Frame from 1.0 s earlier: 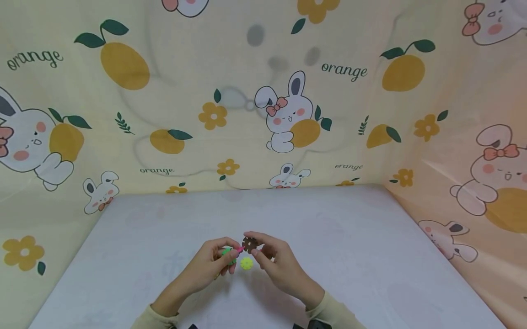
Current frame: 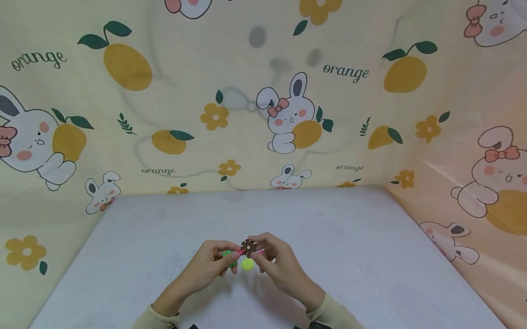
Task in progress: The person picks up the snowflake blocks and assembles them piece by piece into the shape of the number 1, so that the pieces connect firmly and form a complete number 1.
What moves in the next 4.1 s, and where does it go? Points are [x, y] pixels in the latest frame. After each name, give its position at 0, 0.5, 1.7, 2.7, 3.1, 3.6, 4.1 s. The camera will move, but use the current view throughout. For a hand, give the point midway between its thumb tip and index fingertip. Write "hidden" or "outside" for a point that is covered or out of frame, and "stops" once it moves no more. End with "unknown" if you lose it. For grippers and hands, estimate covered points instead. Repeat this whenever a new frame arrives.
brown snowflake block: [249, 247] [248, 246] [243, 242] [238, 242] [240, 243] [238, 239] [237, 240]
left hand: [248, 254] [249, 253] [245, 246] [245, 243] [245, 239] [243, 239] [240, 235]
right hand: [253, 246] [252, 244] [273, 232] [267, 255] [267, 255] [268, 255] [269, 244]

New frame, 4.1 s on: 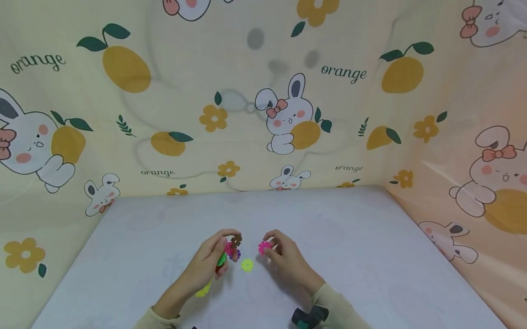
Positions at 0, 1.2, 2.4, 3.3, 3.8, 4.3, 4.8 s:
brown snowflake block: [236, 240] [239, 245] [244, 254] [242, 255] [240, 252] [235, 244] [233, 244]
pink snowflake block: [264, 248] [257, 245] [256, 246] [251, 249] [249, 245] [243, 237] [242, 238]
left hand: [239, 236] [248, 246] [253, 256] [251, 256] [251, 252] [246, 245] [243, 244]
right hand: [268, 245] [261, 242] [258, 241] [258, 245] [257, 241] [259, 243] [253, 262]

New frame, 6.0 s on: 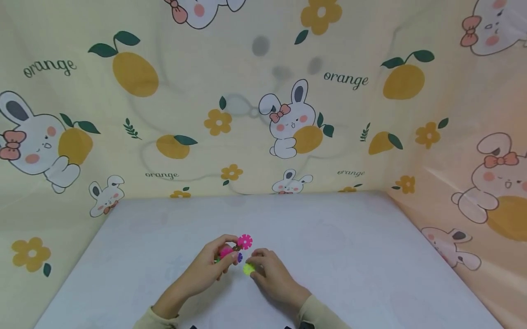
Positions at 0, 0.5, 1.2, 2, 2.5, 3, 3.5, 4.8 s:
pink snowflake block: [245, 241] [244, 242] [246, 243] [249, 246] [251, 249] [248, 252] [246, 254] [241, 250]
yellow snowflake block: [249, 269] [251, 267] [262, 243] [263, 241] [261, 242] [257, 245] [255, 247] [251, 242]
left hand: [246, 246] [246, 246] [247, 248] [250, 251] [251, 250] [252, 252] [253, 256] [248, 250]
right hand: [253, 268] [256, 264] [268, 240] [268, 237] [265, 239] [263, 242] [261, 244] [263, 238]

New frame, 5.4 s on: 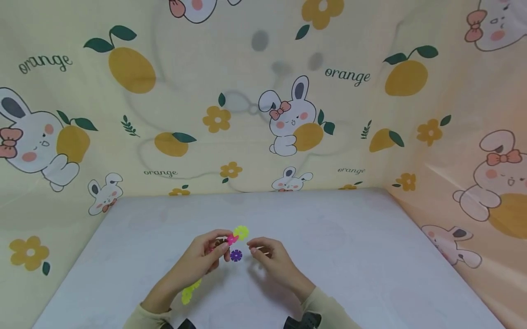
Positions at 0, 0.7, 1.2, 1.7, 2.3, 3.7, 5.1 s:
multicolored snowflake block chain: [201, 273] [199, 273] [200, 273] [207, 266] [207, 266] [207, 268] [197, 289]
pink snowflake block: [231, 239] [229, 237] [231, 240] [235, 241] [235, 242] [234, 247] [228, 253]
yellow snowflake block: [241, 233] [238, 230] [241, 233] [244, 234] [244, 235] [244, 240] [238, 249]
purple snowflake block: [236, 255] [236, 255] [241, 259] [253, 244] [259, 227] [255, 234] [247, 242]
left hand: [238, 241] [236, 239] [238, 241] [242, 242] [243, 244] [246, 246] [244, 250]
right hand: [253, 246] [240, 254] [243, 260] [254, 244] [262, 225] [256, 232] [247, 241]

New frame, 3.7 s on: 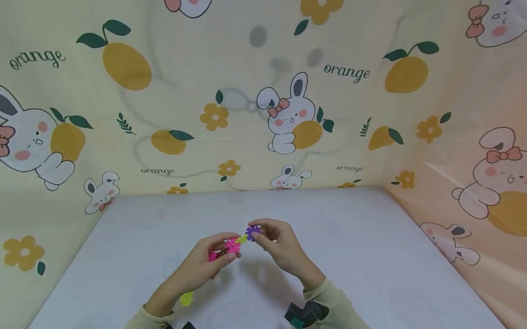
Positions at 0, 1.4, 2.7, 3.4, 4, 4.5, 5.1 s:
multicolored snowflake block chain: [205, 268] [195, 289] [203, 288] [211, 287] [229, 277] [240, 267] [240, 268]
brown snowflake block: [221, 251] hidden hidden hidden [238, 258] [245, 247] [246, 247]
pink snowflake block: [232, 246] [226, 252] [222, 251] [224, 252] [241, 247] [250, 238] [251, 237]
yellow snowflake block: [242, 239] [237, 248] [234, 243] [235, 245] [245, 237] [255, 228] [255, 228]
purple snowflake block: [254, 233] [245, 241] [240, 235] [241, 236] [251, 226] [261, 218] [261, 217]
left hand: [245, 245] [242, 249] [240, 243] [243, 246] [248, 250] [248, 259] [248, 271]
right hand: [254, 231] [246, 240] [241, 234] [241, 237] [253, 230] [263, 222] [265, 218]

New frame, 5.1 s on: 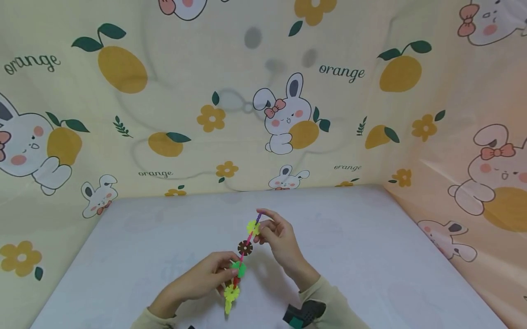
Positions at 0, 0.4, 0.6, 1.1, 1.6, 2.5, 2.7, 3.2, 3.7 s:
multicolored snowflake block chain: [239, 269] [241, 271] [240, 272] [240, 276] [239, 280] [241, 281] stops
brown snowflake block: [245, 248] [247, 250] [246, 251] [244, 254] [241, 257] stops
pink snowflake block: [249, 238] [250, 240] [249, 241] [246, 245] [243, 247] [243, 251] stops
yellow snowflake block: [254, 228] [252, 230] [251, 231] [247, 235] [243, 238] [243, 242] stops
purple snowflake block: [259, 218] [256, 219] [255, 220] [251, 224] [243, 227] [243, 234] stops
right hand: [263, 219] [264, 224] [261, 226] [257, 230] [252, 233] [253, 239] [252, 240] stops

